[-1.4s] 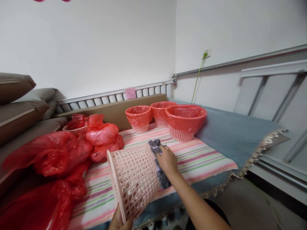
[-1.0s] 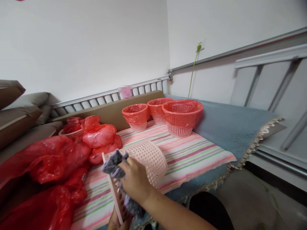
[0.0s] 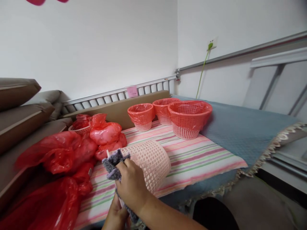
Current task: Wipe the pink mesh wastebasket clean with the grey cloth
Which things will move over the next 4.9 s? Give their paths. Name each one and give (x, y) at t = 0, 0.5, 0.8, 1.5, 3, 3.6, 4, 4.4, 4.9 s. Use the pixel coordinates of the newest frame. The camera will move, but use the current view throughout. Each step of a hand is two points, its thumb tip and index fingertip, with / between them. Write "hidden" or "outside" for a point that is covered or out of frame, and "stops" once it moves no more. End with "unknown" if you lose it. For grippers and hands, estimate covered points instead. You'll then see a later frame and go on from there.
pink mesh wastebasket: (143, 169) (138, 175) (142, 168) (137, 178) (136, 178) (136, 182) (143, 171) (137, 175) (135, 177)
grey cloth: (116, 172) (163, 160) (119, 176) (162, 163) (160, 159) (159, 162) (120, 176) (161, 157) (147, 163)
left hand: (136, 198)/(129, 177) (137, 200)/(131, 178) (138, 204)/(132, 180) (132, 186)/(122, 165) (137, 204)/(130, 180) (134, 192)/(122, 172) (136, 196)/(129, 177) (137, 199)/(133, 178) (137, 197)/(132, 178)
right hand: (120, 176)/(118, 170) (163, 150)/(163, 145) (123, 172)/(120, 166) (163, 152)/(162, 147) (160, 149)/(159, 144) (152, 149)/(155, 146) (120, 167)/(121, 161) (159, 146)/(159, 143) (145, 152)/(145, 149)

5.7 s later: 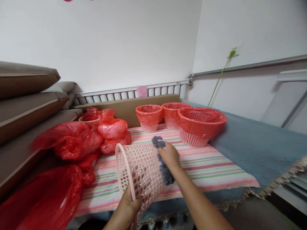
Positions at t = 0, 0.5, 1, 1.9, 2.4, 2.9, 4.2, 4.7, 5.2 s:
pink mesh wastebasket: (141, 175) (141, 175) (146, 166) (147, 150) (151, 143) (150, 149) (154, 145) (149, 151) (149, 151)
grey cloth: (162, 161) (157, 161) (130, 174) (161, 150) (143, 149) (165, 147) (141, 149) (165, 145) (158, 149)
left hand: (148, 192)/(138, 168) (142, 196)/(137, 175) (141, 200)/(139, 180) (143, 153)/(140, 143) (152, 160)/(149, 155) (155, 162)/(150, 154) (155, 165)/(149, 155) (154, 166)/(147, 157) (157, 163)/(150, 155)
right hand: (160, 148)/(159, 147) (159, 151)/(159, 147) (128, 158)/(127, 154) (160, 140)/(160, 139) (148, 152)/(145, 147) (165, 137)/(165, 135) (148, 153)/(145, 147) (165, 139)/(165, 136) (159, 143)/(157, 139)

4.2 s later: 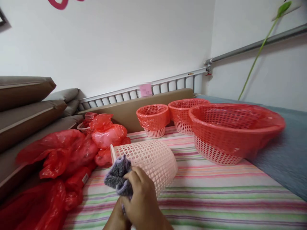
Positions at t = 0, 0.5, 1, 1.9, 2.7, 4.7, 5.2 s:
pink mesh wastebasket: (145, 167) (140, 176) (138, 177) (139, 167) stops
grey cloth: (119, 178) (166, 166) (153, 173) (168, 177) (155, 163) (192, 167) (185, 165)
left hand: (141, 207)/(138, 185) (141, 208)/(138, 183) (144, 205)/(140, 182) (135, 204)/(122, 173) (151, 154)/(150, 148) (182, 161)/(185, 155) (198, 193)/(201, 175)
right hand: (132, 185)/(127, 174) (166, 155)/(166, 150) (155, 163)/(153, 156) (169, 149)/(159, 152) (171, 157)/(169, 148) (205, 159)/(199, 154) unknown

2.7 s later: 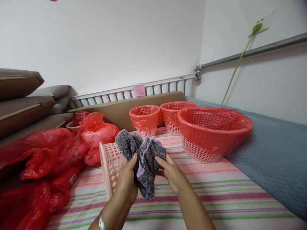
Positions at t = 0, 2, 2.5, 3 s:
pink mesh wastebasket: (115, 166) (115, 166) (115, 166) (129, 162)
grey cloth: (143, 161) (175, 164) (168, 162) (177, 155)
left hand: (139, 152)/(139, 147) (166, 158)/(169, 152) (177, 186)/(181, 170) (116, 150)/(115, 145)
right hand: (158, 155)/(157, 147) (187, 156)/(183, 152) unknown

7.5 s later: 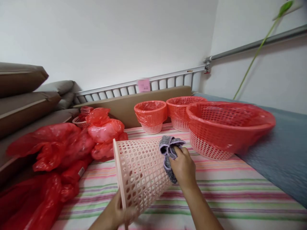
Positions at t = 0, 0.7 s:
grey cloth: (170, 155) (149, 159)
left hand: (140, 194)/(140, 173) (146, 205)/(149, 195)
right hand: (173, 155)/(170, 147) (160, 164)/(155, 151)

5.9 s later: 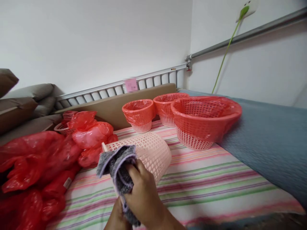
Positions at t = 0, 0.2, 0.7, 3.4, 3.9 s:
pink mesh wastebasket: (134, 174) (133, 175) (142, 162) (131, 171) (136, 176)
grey cloth: (119, 172) (145, 154) (119, 171) (138, 165) (165, 146)
right hand: (129, 186)/(121, 165) (152, 158)/(149, 148) (129, 183)/(122, 165) (145, 167)/(141, 155) (166, 146)/(166, 142)

